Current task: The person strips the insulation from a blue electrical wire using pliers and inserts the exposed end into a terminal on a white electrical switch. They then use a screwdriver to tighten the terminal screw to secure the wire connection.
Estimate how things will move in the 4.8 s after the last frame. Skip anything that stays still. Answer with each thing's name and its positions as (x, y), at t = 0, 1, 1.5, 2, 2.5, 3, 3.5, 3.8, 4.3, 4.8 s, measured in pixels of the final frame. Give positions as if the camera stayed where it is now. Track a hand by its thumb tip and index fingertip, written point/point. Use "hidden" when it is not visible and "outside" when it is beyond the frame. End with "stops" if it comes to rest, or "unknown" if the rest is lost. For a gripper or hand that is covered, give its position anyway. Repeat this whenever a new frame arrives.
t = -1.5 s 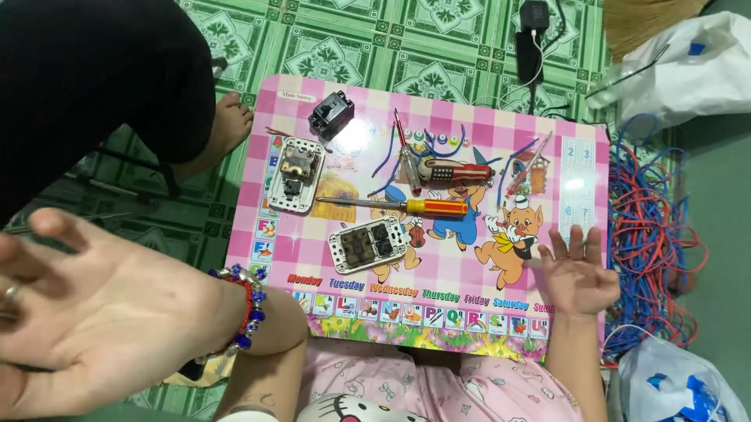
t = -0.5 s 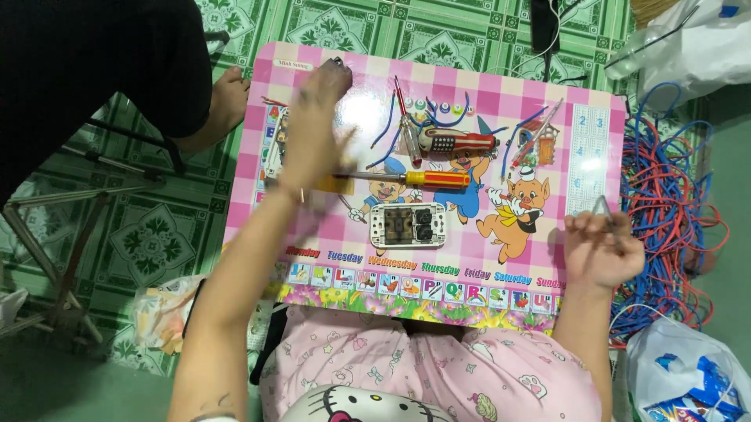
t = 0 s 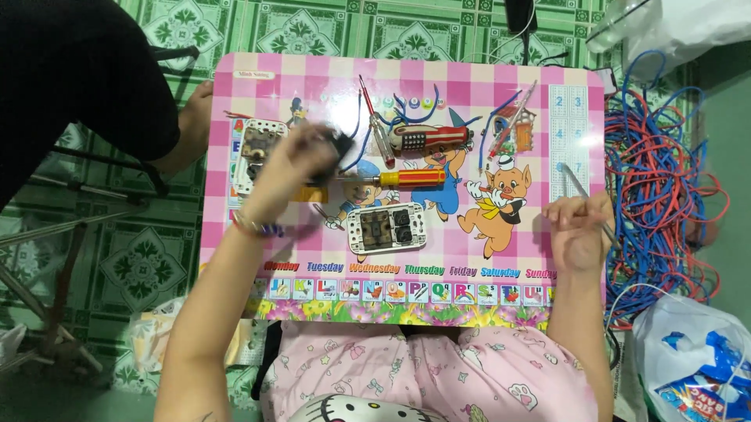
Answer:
white switch plate with two black modules: (386, 227) (386, 227) (406, 210) stops
black circuit breaker: (331, 154) (319, 177) (314, 186) stops
long metal screwdriver shaft: (587, 197) (585, 207) (594, 203) (591, 212) (587, 215) (576, 220) (568, 219) (567, 218) (580, 226) (571, 231)
short blue wire: (356, 117) (356, 117) (356, 117) (356, 117) (356, 117) (356, 117) (356, 117) (356, 117) (356, 117) (352, 142)
left hand: (324, 151)/(329, 125) (351, 251)/(347, 192) (388, 256)/(401, 221) (346, 145)/(343, 128) (346, 131)/(336, 111) (341, 127)/(338, 128) (348, 133)/(341, 123) (343, 135)/(337, 126) (338, 137)/(334, 126) (343, 169)/(337, 156)
right hand: (604, 213)/(590, 216) (576, 204)/(575, 192) (589, 209)/(569, 198) (585, 221)/(577, 208) (579, 208)/(579, 193) (576, 214)/(559, 209) (577, 209)/(552, 212) (570, 214)/(546, 220) (587, 222)/(556, 228) (584, 223)/(553, 231)

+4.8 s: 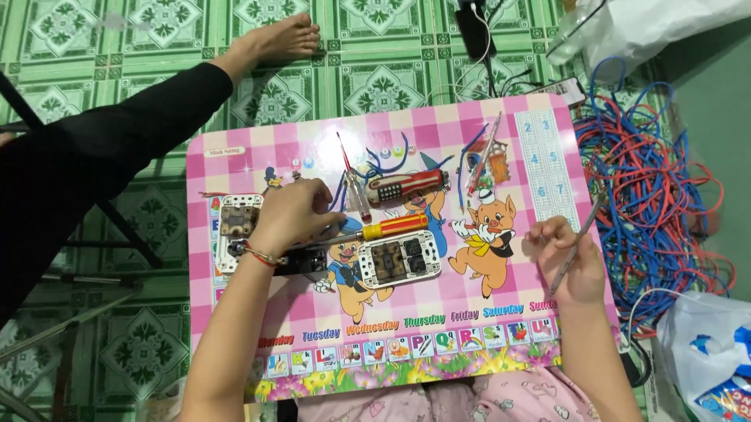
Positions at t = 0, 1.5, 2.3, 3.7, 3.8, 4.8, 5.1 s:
white switch plate with two black modules: (398, 259) (398, 259) (416, 261) (417, 263) (417, 263) (422, 250) (425, 252)
long metal screwdriver shaft: (577, 244) (473, 224) stops
short blue wire: (338, 191) (374, 264) (368, 259) (396, 269) (396, 268) (398, 263) (409, 264)
short blue wire: (344, 211) (398, 257) (453, 229) (480, 255) (466, 271) (456, 262) (452, 274)
left hand: (334, 218)/(326, 205) (400, 282)/(395, 279) (378, 288)/(377, 279) (391, 313)/(384, 309) (390, 319)/(380, 314) (393, 302)/(385, 306) (402, 303)/(396, 306)
right hand: (590, 232)/(558, 246) (401, 271)/(403, 270) (462, 242)/(463, 243) (487, 281)/(484, 270) (485, 290)/(474, 276) (455, 269)/(449, 276) (454, 271)/(449, 283)

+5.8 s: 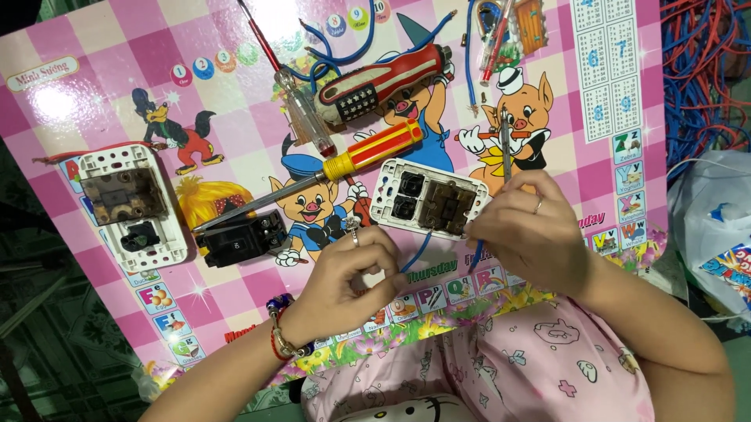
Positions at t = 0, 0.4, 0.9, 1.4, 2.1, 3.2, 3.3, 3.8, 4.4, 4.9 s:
short blue wire: (417, 252) (415, 251) (416, 251) (417, 250) (418, 256) (422, 271) (420, 271) (382, 264) (381, 267) (414, 251)
short blue wire: (478, 252) (481, 263) (486, 261) (482, 246) (530, 246) (511, 258) (505, 262) (483, 250) (474, 241) (484, 235)
left hand: (402, 276)/(392, 286) (402, 275)/(389, 287) (403, 276)/(389, 289) (400, 270)/(388, 287) (402, 295)/(387, 298) (407, 291)/(391, 307) (408, 291)/(393, 307) (399, 273)/(395, 272) (401, 260)/(397, 248) (419, 235)/(419, 232)
right hand: (471, 225)/(467, 234) (463, 233)/(463, 239) (468, 234)/(470, 237) (473, 220)/(470, 224) (498, 238)/(489, 239) (467, 239)/(471, 238) (460, 239)/(463, 238) (465, 221)/(461, 231) (459, 233)/(460, 228) (475, 233)/(467, 225)

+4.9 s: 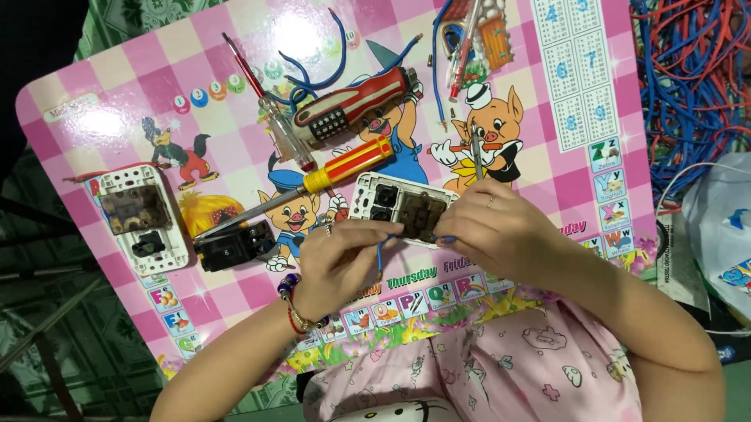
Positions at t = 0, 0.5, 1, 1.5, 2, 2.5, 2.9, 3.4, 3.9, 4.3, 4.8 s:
short blue wire: (380, 254) (414, 252) (403, 260) (401, 266) (400, 267) (395, 270) (384, 268) (390, 267) (395, 266) (400, 257) (403, 256)
short blue wire: (448, 240) (452, 237) (448, 254) (443, 257) (448, 275) (458, 273) (459, 272) (440, 276) (425, 269) (457, 276) (480, 256)
left hand: (386, 239)/(384, 237) (400, 236)/(404, 242) (401, 236)/(408, 237) (397, 239)/(406, 242) (397, 241)/(402, 242) (396, 246)/(399, 249) (399, 245)/(396, 251) (398, 245)/(378, 258) (394, 256)/(383, 259) (403, 258)/(389, 256) (407, 256)/(392, 252)
right hand: (439, 238)/(433, 230) (432, 240)/(435, 231) (431, 244)/(431, 241) (428, 239)/(422, 236) (430, 244)/(421, 248) (438, 238)/(422, 246) (429, 244)/(424, 250) (448, 248)/(432, 258) (448, 256)/(429, 259) (442, 246)/(434, 247) (439, 241)/(436, 236)

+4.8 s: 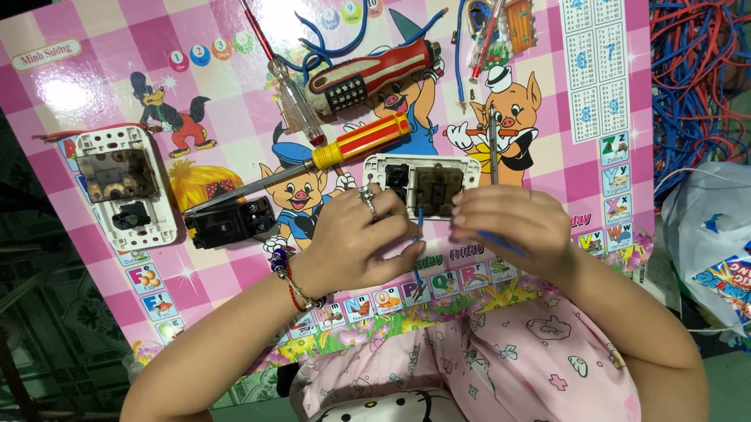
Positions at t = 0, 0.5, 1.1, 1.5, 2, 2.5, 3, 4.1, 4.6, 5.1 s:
white switch plate with two black modules: (421, 188) (418, 188) (419, 182) (419, 177) (419, 175) (418, 176) (417, 177) (392, 212) (394, 203) (388, 208)
short blue wire: (419, 240) (422, 248) (422, 247) (425, 243) (429, 235) (435, 244) (434, 245) (408, 260) (391, 246) (408, 234)
short blue wire: (499, 241) (500, 242) (503, 235) (496, 224) (479, 223) (492, 215) (499, 201) (444, 165) stops
left hand: (423, 241)/(407, 237) (429, 245)/(428, 216) (427, 242)/(427, 214) (430, 239)/(431, 208) (429, 239)/(433, 206) (426, 234)/(432, 206) (415, 212)/(426, 209) (368, 248)/(399, 218) (386, 236)/(389, 200) (384, 248)/(390, 201)
right hand: (455, 226)/(454, 220) (456, 219)/(451, 217) (455, 213)/(454, 213) (457, 203)/(446, 202) (452, 209)/(454, 197) (456, 208)/(456, 203) (458, 200)/(461, 198) (501, 123)/(492, 103) (483, 122)/(482, 119) (483, 118)/(479, 107)

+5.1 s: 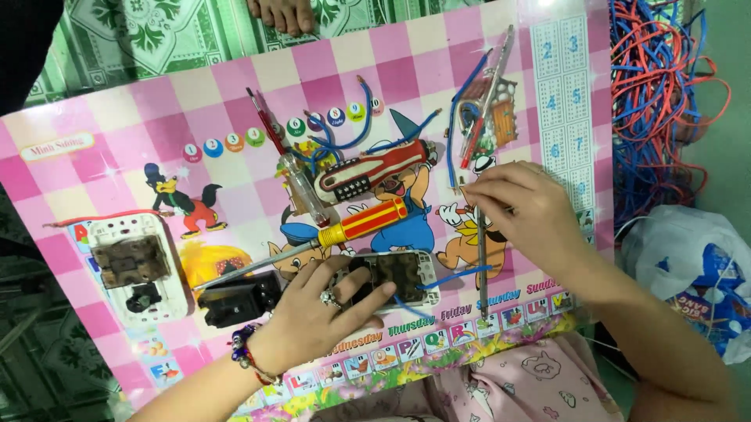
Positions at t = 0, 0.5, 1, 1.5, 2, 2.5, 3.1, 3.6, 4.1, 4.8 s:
white switch plate with two black modules: (387, 280) (380, 287) (389, 293) stops
short blue wire: (406, 306) (422, 302) (409, 275) (411, 276) (403, 269) (407, 260) (409, 254) stops
left hand: (383, 315)/(391, 279) (384, 332)/(387, 283) (391, 335)/(381, 278) (391, 334)/(382, 279) (390, 333)/(377, 272) (387, 332)/(389, 284) stops
right hand: (473, 195)/(470, 185) (493, 193)/(485, 180) (531, 230)/(540, 222) (519, 250)/(531, 238) (467, 304)/(470, 299) (526, 236)/(531, 239) (493, 214)/(491, 205) (504, 220)/(501, 201) (513, 243)/(511, 233) (505, 264)/(498, 255)

